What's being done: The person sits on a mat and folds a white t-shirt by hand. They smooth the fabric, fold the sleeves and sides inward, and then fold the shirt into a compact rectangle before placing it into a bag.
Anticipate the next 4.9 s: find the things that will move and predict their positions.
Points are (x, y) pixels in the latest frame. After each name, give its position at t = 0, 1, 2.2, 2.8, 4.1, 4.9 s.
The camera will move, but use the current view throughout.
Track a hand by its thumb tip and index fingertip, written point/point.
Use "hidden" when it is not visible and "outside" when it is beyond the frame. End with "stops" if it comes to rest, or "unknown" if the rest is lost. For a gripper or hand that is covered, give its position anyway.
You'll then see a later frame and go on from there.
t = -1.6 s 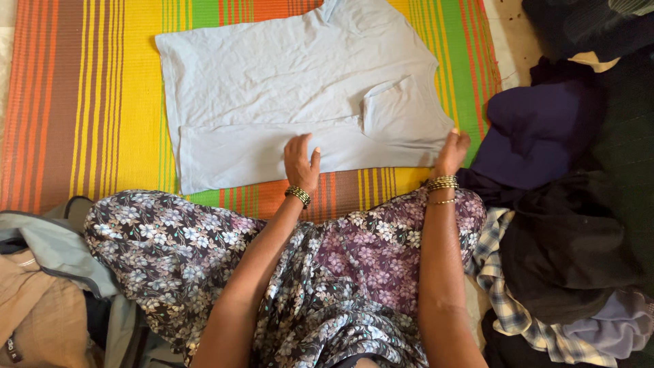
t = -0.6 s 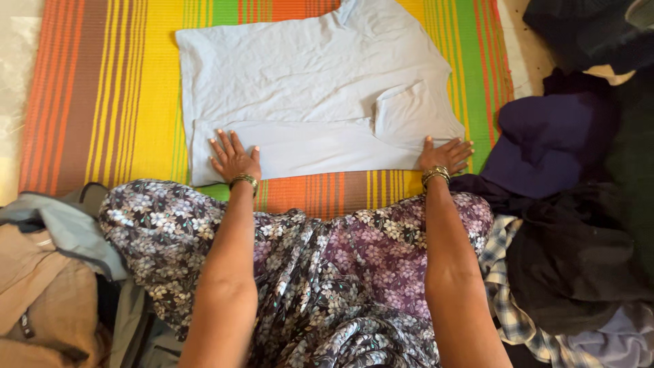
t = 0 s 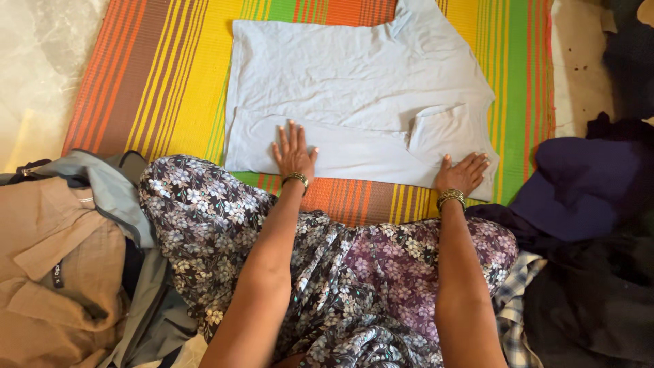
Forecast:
white t-shirt: (358, 100) (353, 108) (364, 116) (363, 113) (342, 133) (350, 141)
left hand: (317, 148)/(301, 125) (294, 117)/(286, 95) (276, 89)/(268, 81) (263, 101)/(258, 100) (236, 109)/(234, 108) (243, 111)/(223, 119)
right hand: (448, 156)/(477, 153) (438, 148)/(461, 137) (280, 43)/(274, 34) (319, 64)/(316, 53) (467, 121)/(464, 118) (463, 137)/(461, 130)

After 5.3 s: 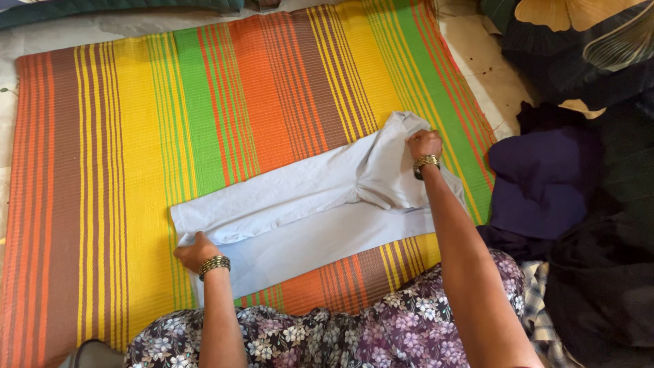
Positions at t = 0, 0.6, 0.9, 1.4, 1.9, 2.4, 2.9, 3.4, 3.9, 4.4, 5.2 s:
left hand: (198, 234)/(187, 243) (197, 234)/(187, 243) (197, 233)/(186, 242) (196, 235)/(190, 240) (196, 230)/(177, 233) (196, 231)/(168, 233) (189, 229)/(165, 234) (188, 227)/(165, 230) (188, 227)/(165, 231) (189, 237)/(168, 239) (187, 240)/(171, 246)
right hand: (412, 136)/(417, 136) (433, 159)/(434, 161) (426, 144)/(426, 138) (396, 137)/(413, 122) (427, 191)/(428, 186) (398, 197)/(392, 192) (380, 216)/(371, 203) (359, 222)/(358, 217) (424, 221)/(415, 216) (424, 189)/(424, 184) (389, 207)/(385, 197)

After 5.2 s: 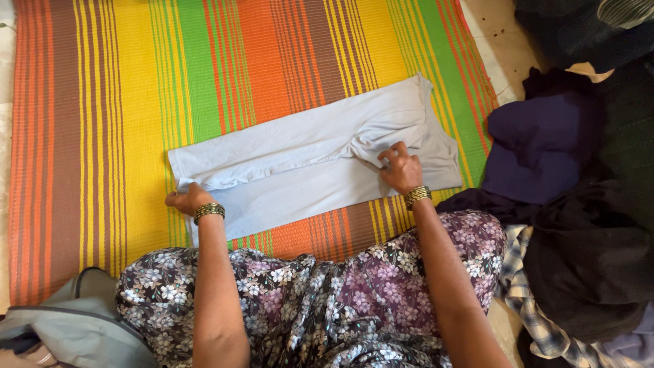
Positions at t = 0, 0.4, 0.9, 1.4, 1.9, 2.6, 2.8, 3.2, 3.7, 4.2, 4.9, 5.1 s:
left hand: (189, 188)/(173, 192) (190, 188)/(174, 192) (189, 189)/(174, 193) (187, 189)/(168, 191) (185, 197)/(165, 198) (249, 176)/(229, 159) (248, 177)/(229, 160) (294, 200)/(284, 176) (287, 216)/(280, 196) (216, 197)/(183, 215) (185, 208)/(186, 216) (187, 209)/(186, 215)
right hand: (387, 168)/(383, 157) (380, 135)/(373, 129) (404, 142)/(413, 129) (419, 131)/(414, 131) (426, 142)/(421, 138) (397, 142)/(408, 123) (408, 146)/(424, 129) (398, 162)/(403, 145) (424, 155)/(419, 151) (406, 162)/(407, 150) (408, 189)/(416, 175) (408, 188)/(416, 174)

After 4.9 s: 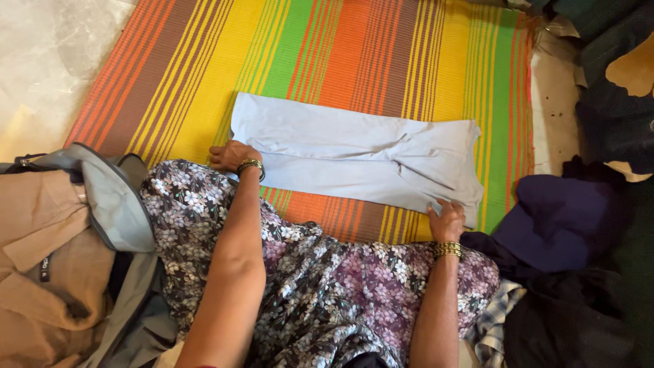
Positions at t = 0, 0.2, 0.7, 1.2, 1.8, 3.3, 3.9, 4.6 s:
white t-shirt: (356, 156) (352, 157) (389, 158) (398, 164) (402, 163) (395, 163) (400, 155) (398, 158)
left hand: (233, 145)/(230, 152) (234, 147)/(229, 152) (334, 140)/(333, 133) (390, 183)/(385, 172) (337, 123)/(341, 105) (342, 156)/(336, 133) (347, 146)/(342, 123) (377, 157)/(378, 134)
right hand: (428, 209)/(439, 200) (429, 208)/(440, 199) (430, 206)/(439, 199) (429, 205)/(437, 199) (393, 195)/(398, 185) (369, 193)/(376, 179) (358, 195)/(371, 169) (348, 207)/(367, 175)

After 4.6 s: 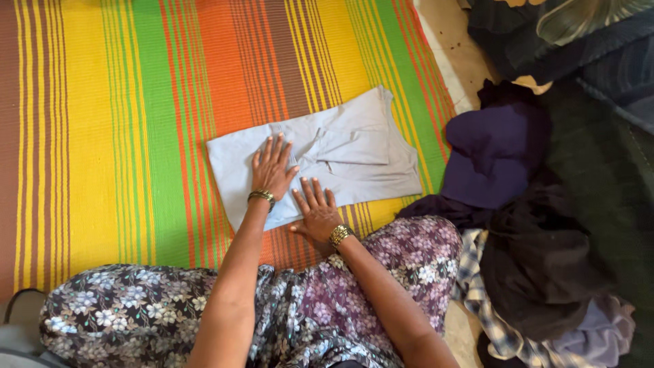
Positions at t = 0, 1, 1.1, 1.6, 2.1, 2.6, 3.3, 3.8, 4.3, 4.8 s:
white t-shirt: (319, 158) (315, 163) (316, 164) (315, 170) (319, 172) (317, 175) (317, 175) (324, 173) stops
left hand: (298, 166)/(290, 141) (240, 218)/(238, 199) (239, 223)/(235, 200) (260, 239)/(257, 228) (280, 227)/(278, 220) (271, 206)/(265, 187) (268, 205)/(262, 189) (289, 207)/(282, 185) stops
right hand: (290, 230)/(295, 189) (321, 224)/(317, 195) (322, 224)/(317, 194) (334, 213)/(332, 191) (361, 191)/(372, 180) (303, 218)/(318, 208) (293, 206)/(299, 200) (319, 188)/(327, 181) (310, 187)/(309, 179) (322, 183)/(328, 171)

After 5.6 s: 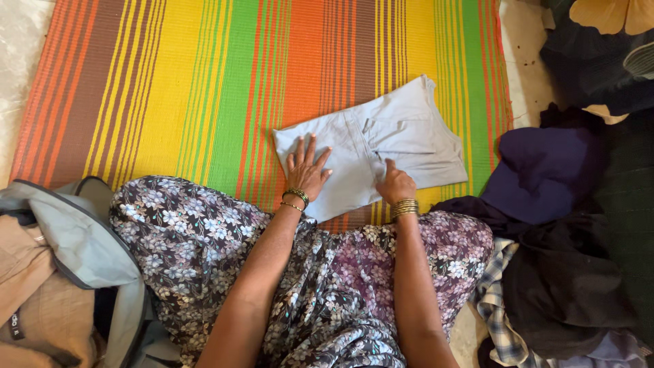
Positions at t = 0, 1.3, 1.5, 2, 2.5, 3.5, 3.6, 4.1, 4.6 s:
white t-shirt: (370, 148) (372, 145) (370, 141) (369, 130) (365, 133) (369, 130) (363, 126) (336, 136) (336, 141)
left hand: (331, 171)/(330, 148) (354, 170)/(357, 144) (359, 157)/(357, 129) (363, 129)/(353, 105) (361, 123)/(351, 106) (398, 48)/(401, 47) (384, 46)/(384, 45) (269, 123)/(272, 119) (290, 122)/(277, 100)
right hand: (378, 177)/(389, 160) (385, 140)/(412, 133) (385, 129)/(408, 119) (384, 109)/(402, 95) (446, 135)/(459, 135) (443, 127)/(449, 120) (434, 128)/(440, 120) (318, 191)/(324, 186) (319, 196)/(320, 187)

